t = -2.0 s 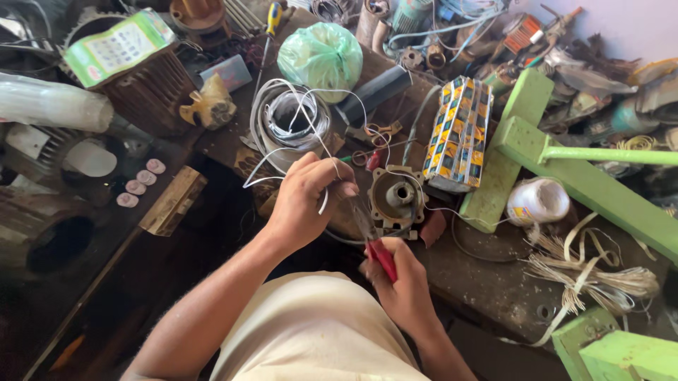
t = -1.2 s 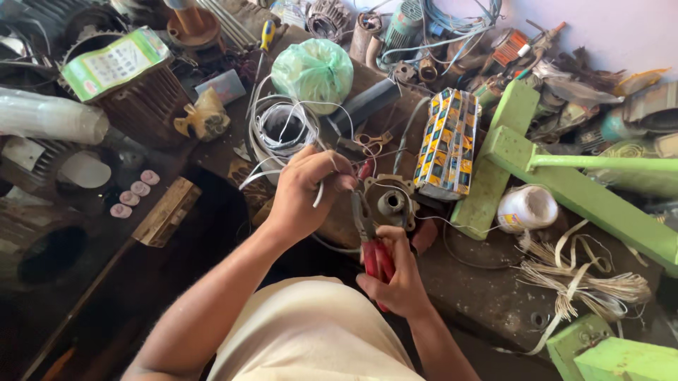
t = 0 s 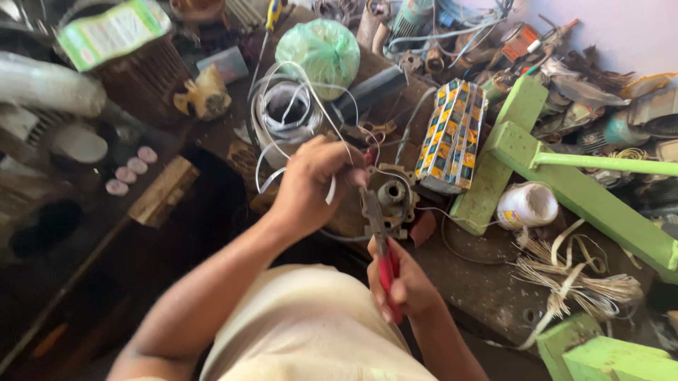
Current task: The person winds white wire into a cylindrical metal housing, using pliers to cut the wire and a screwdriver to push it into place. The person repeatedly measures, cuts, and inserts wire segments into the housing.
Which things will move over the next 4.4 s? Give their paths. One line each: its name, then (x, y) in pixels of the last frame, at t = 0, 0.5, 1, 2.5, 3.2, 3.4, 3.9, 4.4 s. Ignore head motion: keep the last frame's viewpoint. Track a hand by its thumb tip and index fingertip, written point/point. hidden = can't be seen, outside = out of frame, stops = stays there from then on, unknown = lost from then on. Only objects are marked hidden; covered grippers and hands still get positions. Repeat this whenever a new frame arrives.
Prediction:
red-handled pliers: (381, 246) (377, 233) (388, 230) (435, 257) (455, 262) stops
length of white wire: (322, 111) (318, 110) (270, 171) (287, 154) (369, 140) (347, 142) (303, 122) (255, 128)
left hand: (366, 177)/(359, 170) (370, 182)/(362, 175) (359, 171)/(356, 167) (352, 183)/(348, 180) (358, 209)/(356, 190) (347, 215)/(358, 202) (300, 169)/(323, 179) (222, 42)/(230, 59)
right hand: (363, 266)/(375, 241) (373, 247)/(369, 236) (375, 246)/(369, 231) (423, 258)/(436, 256) (383, 225)/(375, 226) (355, 221)/(352, 222) (315, 194)/(304, 188) (281, 209)/(283, 229)

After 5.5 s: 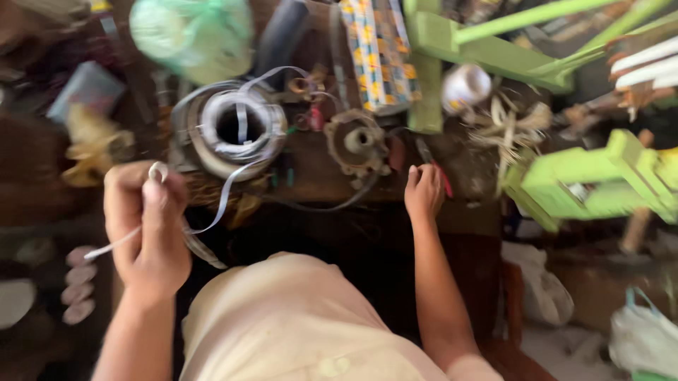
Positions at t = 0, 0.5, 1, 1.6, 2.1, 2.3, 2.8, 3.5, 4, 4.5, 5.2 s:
red-handled pliers: (432, 165) (427, 172) (321, 213) (326, 217) (357, 212) (387, 188) (435, 164) (424, 174) stops
length of white wire: (189, 235) (179, 232) (172, 215) (173, 214) (227, 206) (255, 229) (335, 227) (285, 212) (284, 199) (285, 183) (220, 200)
left hand: (160, 184)/(169, 181) (263, 191)/(257, 182) (273, 203)/(277, 183) (273, 194)/(276, 176) (316, 186)/(319, 170) (317, 172)/(317, 161) (312, 155)/(320, 154) (331, 226)/(323, 211) (353, 222)/(340, 213) (307, 207)/(301, 207) (199, 186)/(221, 191)
right hand: (409, 153)/(419, 157) (428, 159)/(417, 162) (320, 247)/(309, 221) (321, 251)/(317, 230) (354, 232)/(355, 224) (392, 207)/(387, 200) (391, 166)/(390, 155) (355, 215)/(344, 210) (347, 203)/(342, 196) (326, 191)/(327, 178) (273, 258)/(266, 262)

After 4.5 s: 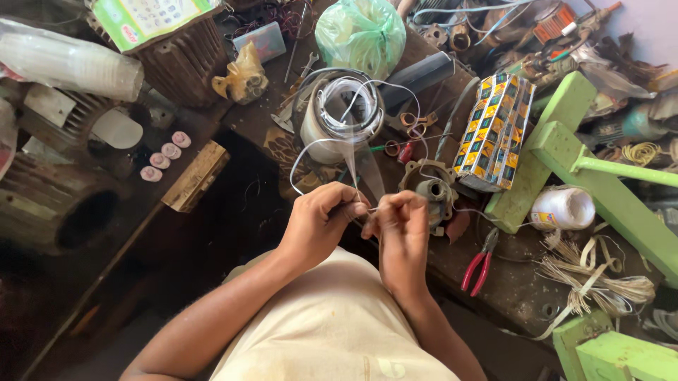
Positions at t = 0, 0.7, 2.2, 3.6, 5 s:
length of white wire: (358, 180) (304, 161) (483, 213) (473, 191) (376, 180)
left hand: (362, 208)/(358, 206) (297, 142)/(308, 156) (374, 171)/(377, 164) (347, 162)/(335, 140) (363, 166)/(359, 161)
right hand: (385, 208)/(392, 199) (310, 231)/(303, 229) (482, 232)/(469, 206) (498, 222)/(494, 204) (424, 185)/(411, 184)

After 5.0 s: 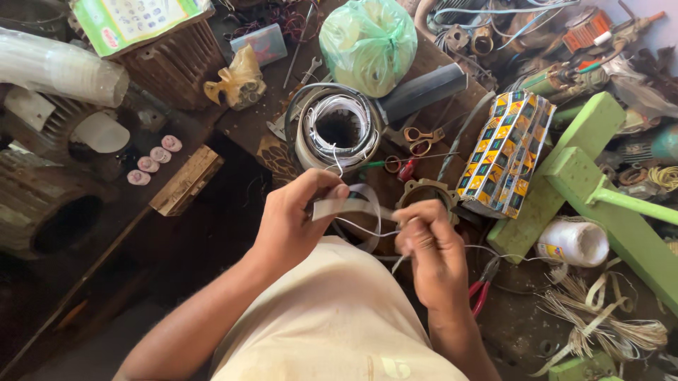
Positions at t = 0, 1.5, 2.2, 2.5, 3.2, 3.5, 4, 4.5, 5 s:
length of white wire: (360, 212) (357, 141) (423, 184) (441, 182) (511, 159) (363, 149) (408, 191) (382, 193) (355, 175)
left hand: (347, 196)/(343, 190) (347, 161)/(347, 159) (364, 210)/(361, 202) (369, 215)/(375, 203) (331, 201)/(336, 176) (331, 195)/(347, 184) (314, 191)/(319, 184) (346, 190)/(330, 195) (332, 190)/(313, 199)
right hand: (413, 221)/(399, 219) (397, 267)/(402, 243) (437, 185)/(415, 180) (412, 201)/(390, 192) (486, 191)/(474, 158) (353, 244)/(339, 227) (445, 216)/(426, 195) (402, 205)/(406, 191) (376, 185)/(376, 173)

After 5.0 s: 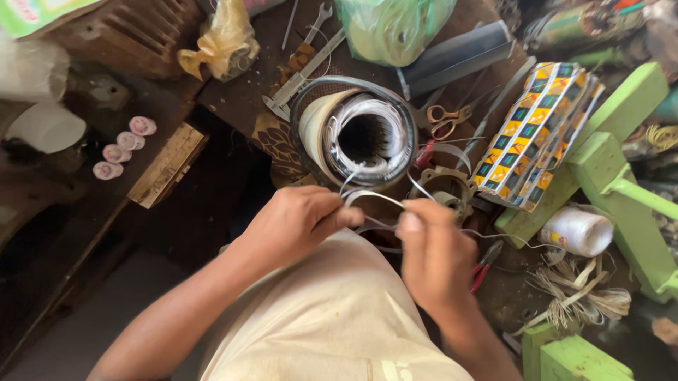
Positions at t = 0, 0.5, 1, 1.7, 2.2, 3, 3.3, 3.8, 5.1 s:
length of white wire: (383, 198) (380, 149) (385, 178) (359, 198) (349, 200) (342, 183) (350, 183) (337, 179) (355, 163)
left hand: (356, 215)/(330, 219) (332, 227)/(330, 218) (322, 231)/(330, 228) (329, 229)/(334, 220) (341, 223)/(337, 205) (339, 215)/(347, 191) (334, 202)/(354, 188) (329, 210)/(344, 194) (353, 183)/(352, 164)
right hand: (410, 216)/(411, 201) (401, 171)/(393, 136) (400, 188)/(393, 160) (373, 187)/(365, 163) (372, 165)/(374, 169) (374, 149)/(372, 153) (376, 149)/(373, 149) (368, 153)/(367, 155) (377, 160)/(378, 146)

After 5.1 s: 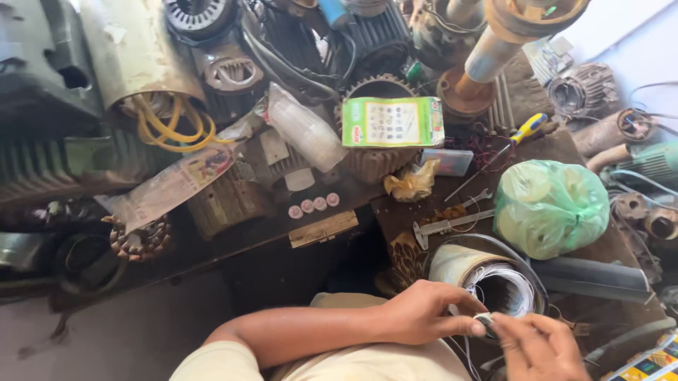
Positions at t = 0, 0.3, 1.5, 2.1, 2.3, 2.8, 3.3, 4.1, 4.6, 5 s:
length of white wire: (479, 315) (493, 334) (465, 340) (464, 343) (461, 343) (459, 345) (464, 327) (458, 317) (466, 322) (467, 319)
left hand: (477, 331)/(477, 315) (480, 340)/(475, 326) (418, 345)/(432, 345) (418, 339)/(428, 343) (419, 342)/(430, 346) (420, 349)/(431, 344) (458, 328)/(464, 338) (458, 315)/(467, 330) (467, 318)/(479, 329) (464, 325)/(457, 316)
right hand: (496, 325)/(502, 314) (500, 339)/(513, 338) (509, 326)/(509, 310) (502, 343)/(498, 319) (502, 341)/(498, 318) (487, 333)/(485, 326) (489, 315)/(488, 318) (490, 317)/(488, 315) (483, 319)/(488, 314) (489, 313)/(489, 310)

